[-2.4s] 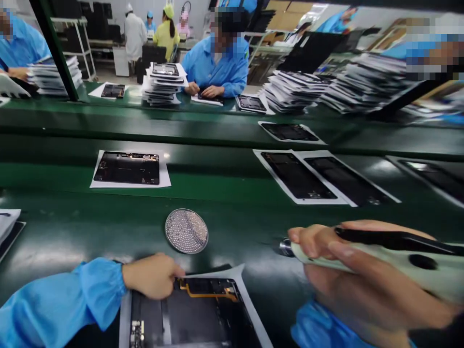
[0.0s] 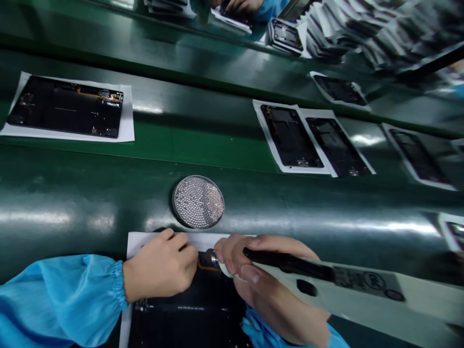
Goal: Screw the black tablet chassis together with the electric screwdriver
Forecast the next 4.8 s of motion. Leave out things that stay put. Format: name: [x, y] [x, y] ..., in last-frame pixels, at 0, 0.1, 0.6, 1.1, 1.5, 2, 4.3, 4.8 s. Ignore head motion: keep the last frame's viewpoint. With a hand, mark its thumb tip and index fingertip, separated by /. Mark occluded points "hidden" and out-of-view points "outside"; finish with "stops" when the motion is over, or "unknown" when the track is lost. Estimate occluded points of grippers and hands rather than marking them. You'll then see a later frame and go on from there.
white electric screwdriver: [348, 292] [338, 289] [339, 281] [361, 279] [421, 221] [413, 219] hidden hidden
black tablet chassis on paper: [188, 304] [192, 304] [202, 306] [212, 303] [232, 295] [243, 295] [252, 248] [204, 127]
left hand: [195, 262]/[185, 264] [196, 267]/[187, 267] [207, 274]/[195, 272] [220, 271]/[212, 263] [234, 268]/[230, 255] [244, 274]/[244, 255] [251, 237]/[254, 239] [245, 81]/[237, 85]
right hand: [243, 264]/[259, 250] [242, 262]/[255, 249] [251, 260]/[263, 248] [272, 259]/[286, 247] [311, 213]/[329, 199] [312, 214]/[329, 203] unknown

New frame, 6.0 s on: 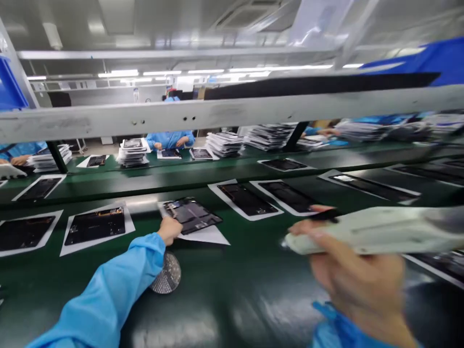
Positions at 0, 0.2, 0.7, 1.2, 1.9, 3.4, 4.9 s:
white electric screwdriver: [370, 232] [302, 234] [206, 238] [202, 241] [220, 254] [248, 263] [281, 230]
black tablet chassis on paper: [220, 272] [249, 308] [185, 344] [188, 322] [204, 334] [234, 333] [266, 305]

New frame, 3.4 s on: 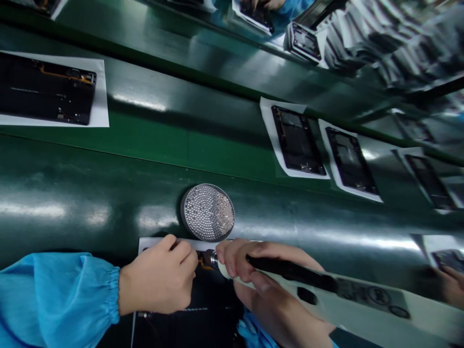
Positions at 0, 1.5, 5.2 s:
white electric screwdriver: [344, 300] [423, 217] hidden
black tablet chassis on paper: [192, 304] [231, 291] [200, 120]
black tablet chassis on paper: [297, 140] [297, 140] outside
left hand: [196, 274]/[186, 268] [239, 278]/[235, 258] [355, 265]/[360, 253]
right hand: [248, 271]/[259, 256] [315, 207]/[329, 196] unknown

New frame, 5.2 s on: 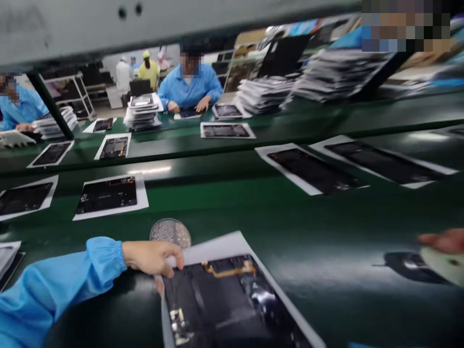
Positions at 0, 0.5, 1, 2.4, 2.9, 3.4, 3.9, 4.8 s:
white electric screwdriver: hidden [218, 214] [211, 215] [273, 238] [287, 242] [294, 241] [323, 239] [334, 219]
black tablet chassis on paper: [228, 307] [173, 293] [174, 275] [228, 305] [245, 307] [258, 313] [269, 302] [297, 303]
left hand: [172, 277]/[183, 267] [169, 292]/[168, 294] [180, 279]/[182, 290] [224, 277]/[221, 280] [245, 291]/[237, 293] [258, 297]/[251, 298] [266, 290]/[262, 282] [294, 300]/[285, 278]

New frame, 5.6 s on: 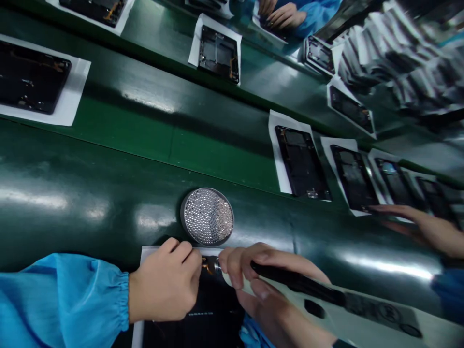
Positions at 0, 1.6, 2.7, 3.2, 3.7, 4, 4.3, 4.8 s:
white electric screwdriver: [352, 317] hidden outside outside outside outside outside outside
black tablet chassis on paper: [196, 309] [269, 196] [261, 124] stops
black tablet chassis on paper: [302, 162] [302, 162] [298, 139] [300, 271] [264, 297] [251, 290] [268, 304] [268, 298]
left hand: [200, 277]/[193, 269] [246, 115]/[236, 129] [310, 155]/[292, 149] [259, 268]/[271, 263] [241, 284]/[238, 274] [235, 265]/[231, 265] [255, 282]/[250, 277] [256, 274]/[253, 272]

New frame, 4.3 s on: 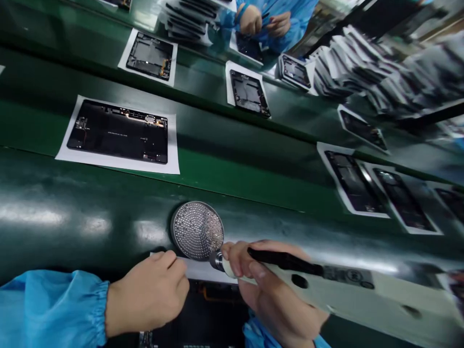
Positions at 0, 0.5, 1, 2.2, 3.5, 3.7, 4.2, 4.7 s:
white electric screwdriver: [341, 290] [329, 281] [344, 309] [342, 310] [369, 295] [339, 264] [326, 261] [348, 288]
black tablet chassis on paper: [197, 317] [203, 309] [194, 300] [205, 315] [208, 313] [209, 310] [209, 312] [210, 315]
left hand: [177, 290]/[175, 286] [183, 281]/[181, 280] [187, 258]/[182, 261] [200, 280]/[189, 275] [204, 287]/[208, 273] [204, 290]/[207, 274] [206, 301]/[211, 277] [206, 298]/[204, 282]
right hand: [251, 259]/[259, 249] [253, 256]/[262, 248] [263, 270]/[273, 262] [253, 276]/[267, 265] [280, 263]/[296, 253] [262, 241]/[272, 231] [254, 238]/[267, 231] [274, 263]/[290, 248]

